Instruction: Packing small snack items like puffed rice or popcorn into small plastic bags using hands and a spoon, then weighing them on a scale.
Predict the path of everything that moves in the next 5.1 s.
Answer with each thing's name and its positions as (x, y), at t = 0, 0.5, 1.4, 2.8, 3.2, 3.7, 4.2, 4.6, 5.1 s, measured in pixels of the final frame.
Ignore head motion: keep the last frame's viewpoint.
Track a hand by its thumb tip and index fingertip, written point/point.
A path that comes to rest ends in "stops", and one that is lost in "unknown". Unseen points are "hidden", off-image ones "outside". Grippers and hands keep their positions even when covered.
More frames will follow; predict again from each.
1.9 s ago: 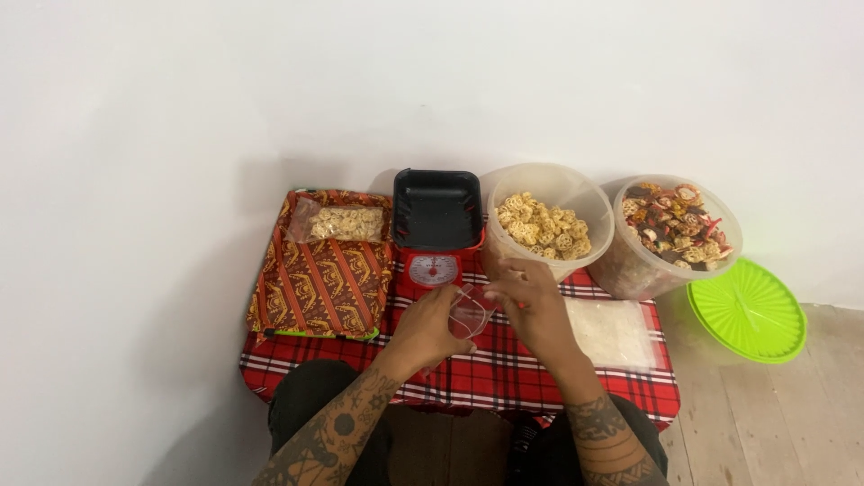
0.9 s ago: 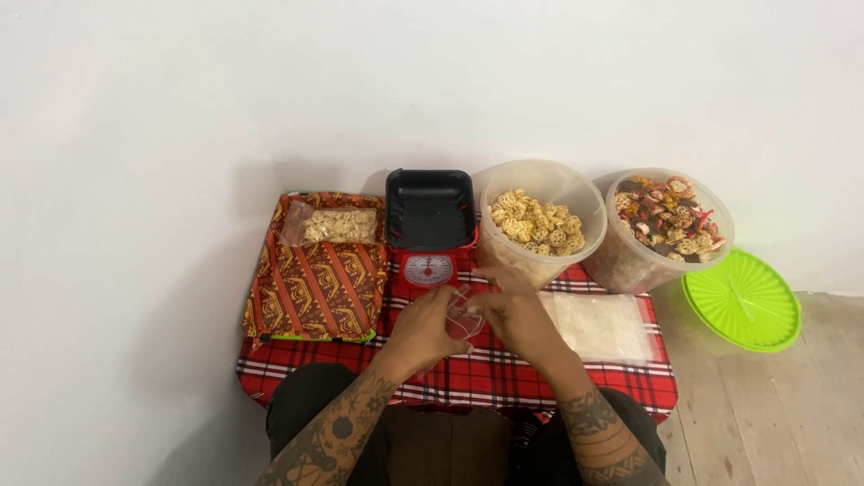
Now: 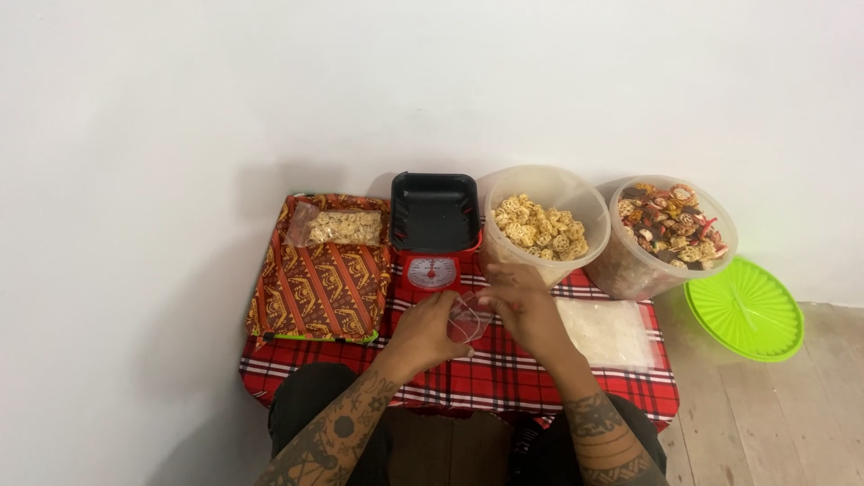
small clear plastic bag: (464, 321) (463, 316) (464, 322) (399, 277) (411, 277) (415, 279) (433, 286) (443, 295) (449, 301)
metal spoon: hidden hidden hidden (588, 230) (558, 250) (556, 251) (559, 249) (539, 243) (556, 247)
left hand: (467, 350)/(456, 300) (470, 341)/(456, 297) (473, 346)/(463, 300) (419, 278)/(394, 244) (433, 289)/(408, 250) (437, 292)/(413, 253) (452, 304)/(431, 262) (459, 316)/(442, 272) (461, 325)/(448, 279)
right hand: (484, 304)/(476, 297) (489, 296)/(484, 290) (474, 311)/(467, 305) (651, 242)/(655, 240) (576, 248)/(577, 243) (587, 245)/(570, 243) (611, 244)/(593, 245) (557, 246)/(556, 242) (593, 243)/(583, 240)

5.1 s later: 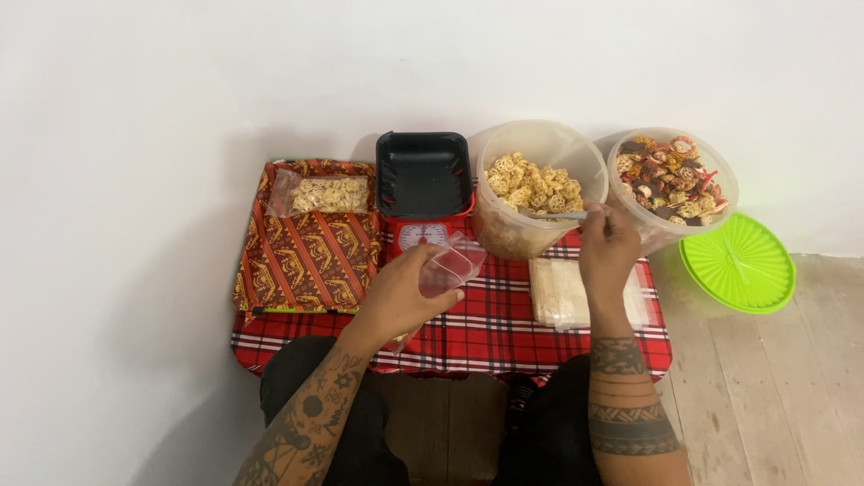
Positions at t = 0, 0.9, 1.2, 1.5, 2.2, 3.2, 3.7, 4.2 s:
small clear plastic bag: (444, 275) (454, 283) (453, 283) (456, 284) (456, 269) (460, 282) stops
metal spoon: (556, 215) (557, 211) (563, 213) (553, 209) (542, 229) (486, 267) hidden hidden
left hand: (457, 300)/(443, 252) (458, 316)/(446, 267) (457, 317)/(446, 267) (459, 318)/(447, 268) (466, 298)/(444, 257) (466, 310)/(456, 267) stops
right hand: (595, 210)/(585, 206) (605, 204)/(591, 202) (613, 205)/(597, 205) (605, 205)/(589, 205) (607, 217)/(588, 221) (495, 260)/(491, 251) (474, 278)/(471, 270) (473, 276)/(472, 269)

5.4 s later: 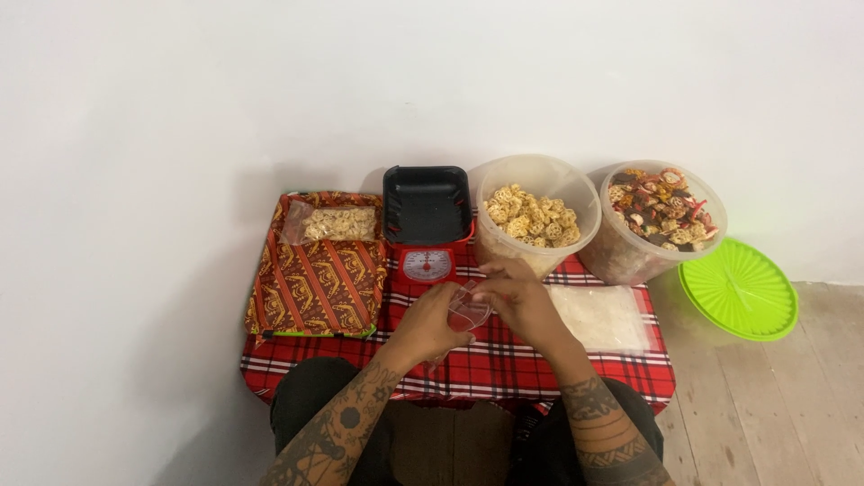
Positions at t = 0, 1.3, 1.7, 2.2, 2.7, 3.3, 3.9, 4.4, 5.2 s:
small clear plastic bag: (464, 312) (467, 314) (468, 313) (467, 315) (467, 314) (468, 314) (463, 313) (464, 313) (456, 330)
metal spoon: hidden hidden hidden hidden hidden hidden (584, 221) (554, 245) hidden
left hand: (471, 340)/(461, 297) (471, 340)/(462, 295) (471, 340)/(462, 296) (468, 343)/(462, 296) (470, 339)/(463, 295) (471, 339)/(462, 295) (468, 337)/(459, 295) (469, 337)/(458, 293) (479, 313)/(461, 281)
right hand: (476, 301)/(474, 293) (480, 294)/(477, 288) (478, 298)/(478, 291) (472, 307)/(469, 300) (476, 297)/(474, 289) (477, 307)/(472, 297) (654, 238)/(643, 237) (557, 249)/(560, 242) (509, 334)/(500, 304)

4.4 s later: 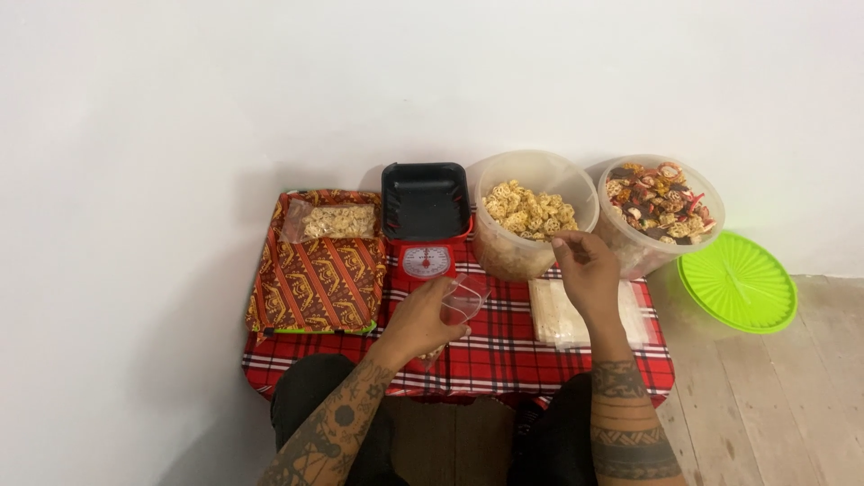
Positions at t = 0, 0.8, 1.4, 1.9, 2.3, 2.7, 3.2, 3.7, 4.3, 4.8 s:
small clear plastic bag: (459, 308) (461, 322) (420, 287) (416, 197) (427, 182) (414, 194) stops
left hand: (464, 332)/(453, 288) (474, 307)/(456, 275) (422, 273)/(376, 256) (427, 244)/(382, 205) (441, 232)/(393, 191) (441, 235)/(387, 193) (376, 369)/(366, 344) (370, 360)/(344, 353) (411, 391)/(393, 372) (447, 406)/(436, 380)
right hand: (551, 242)/(554, 236) (504, 328)/(495, 298) (452, 333)/(448, 316) (438, 231)/(441, 223) (447, 214)/(455, 199) (461, 214)/(479, 187) (554, 349)/(557, 353) (542, 356)/(545, 364) (507, 376)/(515, 379) (472, 391)/(483, 389)

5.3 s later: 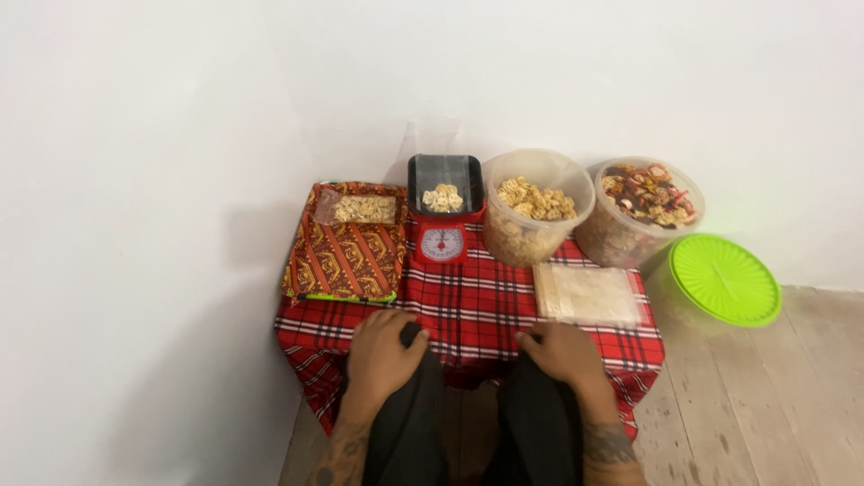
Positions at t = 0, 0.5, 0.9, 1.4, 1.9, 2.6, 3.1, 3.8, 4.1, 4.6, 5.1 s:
small clear plastic bag: (440, 174) (440, 174) (440, 174) (440, 174) (440, 174) (447, 173) (437, 165) (433, 217) (429, 222) (457, 230) (481, 248)
metal spoon: hidden hidden hidden hidden hidden hidden hidden hidden hidden (554, 194) (572, 196)
left hand: (424, 336)/(414, 320) (352, 332)/(335, 313) (342, 333)/(310, 312) (341, 325)/(312, 309) (342, 301)/(320, 297) (450, 186)/(430, 178) (445, 180)/(421, 173) (449, 245)/(419, 193) (445, 243)/(417, 191) (474, 245)/(450, 199) (493, 263)/(473, 223)
right hand: (524, 339)/(531, 345) (575, 337)/(580, 340) (599, 335)/(603, 340) (610, 337)/(617, 341) (601, 300)/(609, 319) (444, 182)/(459, 168) (462, 174)/(459, 171) (572, 198)/(579, 200) (548, 236)/(564, 204) (575, 183)/(574, 182) (615, 184)/(606, 186)

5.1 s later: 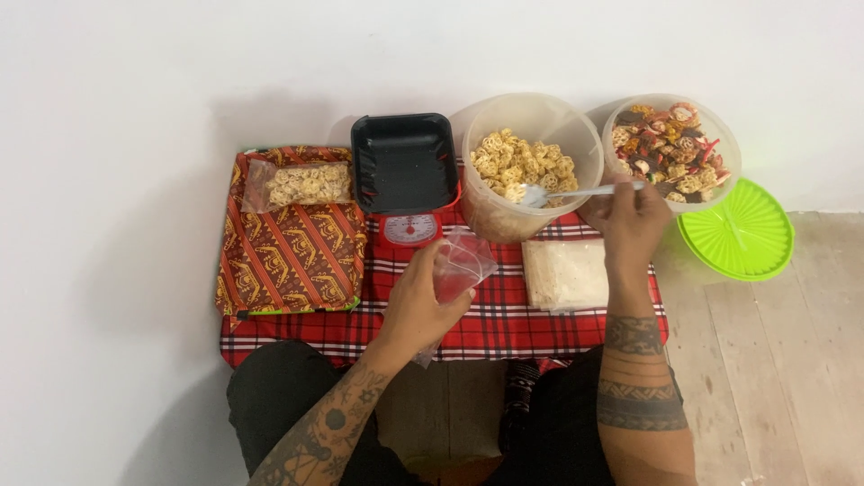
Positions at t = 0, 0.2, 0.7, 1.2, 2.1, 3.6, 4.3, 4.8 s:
metal spoon: (570, 193) (596, 192) (509, 243) (476, 268) hidden hidden hidden hidden
left hand: (471, 297)/(444, 241) (471, 295)/(446, 242) (479, 296)/(452, 240) (470, 299)/(458, 251) (461, 309)/(448, 259) (472, 310)/(447, 252) (459, 301)/(447, 243) (468, 308)/(444, 241)
right hand: (626, 180)/(614, 181) (653, 183)/(641, 178) (555, 221)/(544, 229) (477, 273)/(471, 265) (480, 273)/(466, 265) (474, 275)/(464, 270) (473, 275)/(463, 270) (460, 296)/(448, 284)

